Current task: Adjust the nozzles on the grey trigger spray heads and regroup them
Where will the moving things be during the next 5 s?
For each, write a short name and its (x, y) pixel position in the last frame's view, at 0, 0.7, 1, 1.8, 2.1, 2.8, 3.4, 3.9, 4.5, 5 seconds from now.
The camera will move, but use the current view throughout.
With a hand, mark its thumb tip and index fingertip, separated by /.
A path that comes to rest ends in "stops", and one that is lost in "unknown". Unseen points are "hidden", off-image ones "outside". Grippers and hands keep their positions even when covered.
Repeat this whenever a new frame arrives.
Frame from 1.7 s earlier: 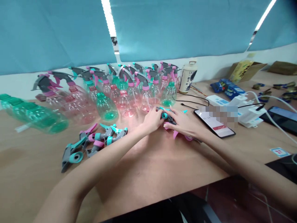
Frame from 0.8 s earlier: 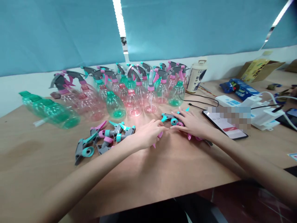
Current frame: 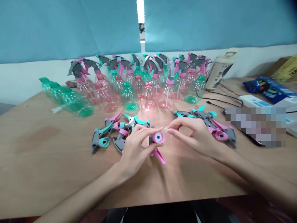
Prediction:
grey spray head with pink trigger: (156, 142) (153, 145) (153, 147) (154, 146) (155, 147) (157, 148) (157, 142) (154, 140) (155, 138) (156, 141)
left hand: (161, 143)/(162, 131) (155, 144)/(157, 134) (157, 146)/(158, 139) (158, 146)/(157, 136) (158, 145)/(158, 136) (161, 146)/(162, 139) (159, 143)/(162, 132) (156, 143)/(161, 130) (155, 141)/(160, 127) (159, 146)/(164, 133)
right hand: (170, 131)/(168, 131) (162, 147)/(156, 138) (160, 147)/(156, 140) (160, 149)/(158, 139) (161, 149)/(158, 140) (158, 156)/(157, 145) (159, 156)/(155, 134) (162, 147)/(160, 132) (163, 145)/(160, 134) (163, 149)/(161, 139)

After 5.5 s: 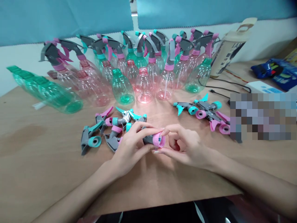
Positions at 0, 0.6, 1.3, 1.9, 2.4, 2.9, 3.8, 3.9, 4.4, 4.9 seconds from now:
left hand: (154, 143)/(163, 134) (155, 141)/(164, 132) (156, 141)/(166, 132) (153, 139)/(156, 129) (158, 143)/(156, 135) (156, 140)/(159, 130) (156, 142)/(160, 130) (155, 143)/(159, 130) (156, 144)/(160, 128) (156, 142)/(159, 124)
right hand: (160, 152)/(161, 136) (162, 148)/(159, 134) (162, 149)/(171, 151) (167, 136)/(167, 135) (167, 127)/(165, 128) (165, 140)/(167, 141) (166, 142)/(158, 133) (164, 141)/(157, 131) (160, 142)/(153, 133) (161, 138)/(165, 133)

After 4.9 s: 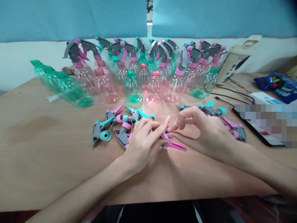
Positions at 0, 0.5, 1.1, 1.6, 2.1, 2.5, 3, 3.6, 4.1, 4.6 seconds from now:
grey spray head with pink trigger: (165, 138) (165, 138) (165, 138) (158, 131) (120, 115) (118, 120) (116, 126) (114, 134) stops
grey spray head with teal trigger: (187, 108) (187, 108) (187, 108) (187, 108) (187, 108) (187, 108) (187, 108) (188, 112) (179, 126) (174, 129)
left hand: (166, 138)/(171, 122) (168, 139)/(171, 125) (166, 139)/(171, 127) (161, 133)/(161, 117) (127, 113)/(126, 112) (137, 123)/(136, 115) (151, 129)/(149, 114) (161, 139)/(156, 132) (171, 134)/(170, 122) (166, 137)/(171, 129)
right hand: (172, 134)/(177, 129) (171, 136)/(173, 136) (170, 136)/(170, 136) (173, 130)/(174, 126) (183, 137)/(184, 134) (202, 131)/(200, 124) (201, 124)/(203, 107) (182, 119)/(180, 116) (175, 123)/(171, 122) (181, 123)/(179, 128)

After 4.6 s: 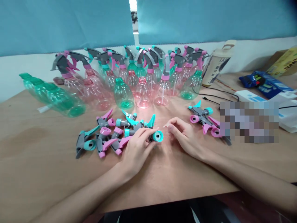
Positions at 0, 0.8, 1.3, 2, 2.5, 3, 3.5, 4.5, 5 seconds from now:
left hand: (155, 141)/(159, 132) (155, 142)/(157, 133) (154, 143)/(158, 134) (155, 146)/(162, 136) (157, 147)/(165, 139) (158, 145)/(162, 136) (153, 143)/(159, 133) (155, 142)/(155, 133) (154, 143)/(158, 131)
right hand: (167, 126)/(167, 131) (164, 141)/(159, 135) (158, 148)/(155, 137) (158, 151)/(157, 139) (157, 150)/(156, 143) (159, 143)/(163, 146) (162, 131)/(165, 128) (166, 123)/(167, 125) (164, 127)/(164, 129)

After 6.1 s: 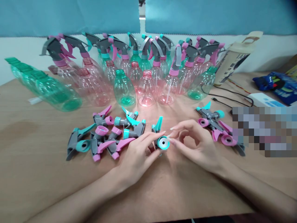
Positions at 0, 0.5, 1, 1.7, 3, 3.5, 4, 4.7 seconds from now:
grey spray head with teal trigger: (161, 141) (160, 140) (160, 142) (160, 140) (119, 124) (132, 120) stops
grey spray head with pink trigger: (213, 126) (213, 126) (213, 126) (213, 126) (213, 126) (213, 126) (212, 127) (192, 131)
grey spray head with teal trigger: (210, 113) (210, 113) (210, 113) (210, 113) (210, 113) (210, 113) (210, 113) (192, 113)
grey spray head with pink trigger: (233, 139) (233, 139) (233, 139) (233, 139) (233, 139) (233, 139) (225, 140) (212, 141)
left hand: (159, 150)/(167, 135) (159, 149)/(168, 133) (157, 149)/(170, 138) (158, 149)/(169, 138) (129, 133)/(131, 113) (110, 140)/(114, 124) (146, 146)/(151, 139) (192, 143)/(189, 124)
right hand: (172, 141)/(174, 133) (171, 147)/(168, 136) (168, 149)/(164, 137) (169, 148)/(167, 139) (174, 149)/(176, 128) (172, 140)/(168, 131) (212, 137)/(209, 123) (199, 128)/(191, 112)

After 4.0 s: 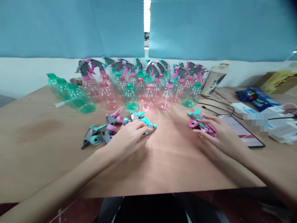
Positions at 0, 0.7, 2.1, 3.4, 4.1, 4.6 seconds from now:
grey spray head with pink trigger: (201, 126) (185, 130) (162, 149) (154, 140) stops
grey spray head with teal trigger: (197, 116) (183, 114) (178, 124) (176, 122) stops
grey spray head with pink trigger: (210, 136) (199, 136) (190, 134) (189, 129) stops
left hand: (149, 136)/(153, 133) (184, 137)/(182, 123) (156, 150)/(168, 145) (160, 145)/(157, 136) (161, 147)/(157, 138) (159, 145)/(156, 135)
right hand: (198, 132)/(197, 123) (189, 125)/(184, 114) (180, 116)/(179, 122) (160, 127)/(152, 121) (157, 124)/(149, 118) (158, 122)/(149, 120)

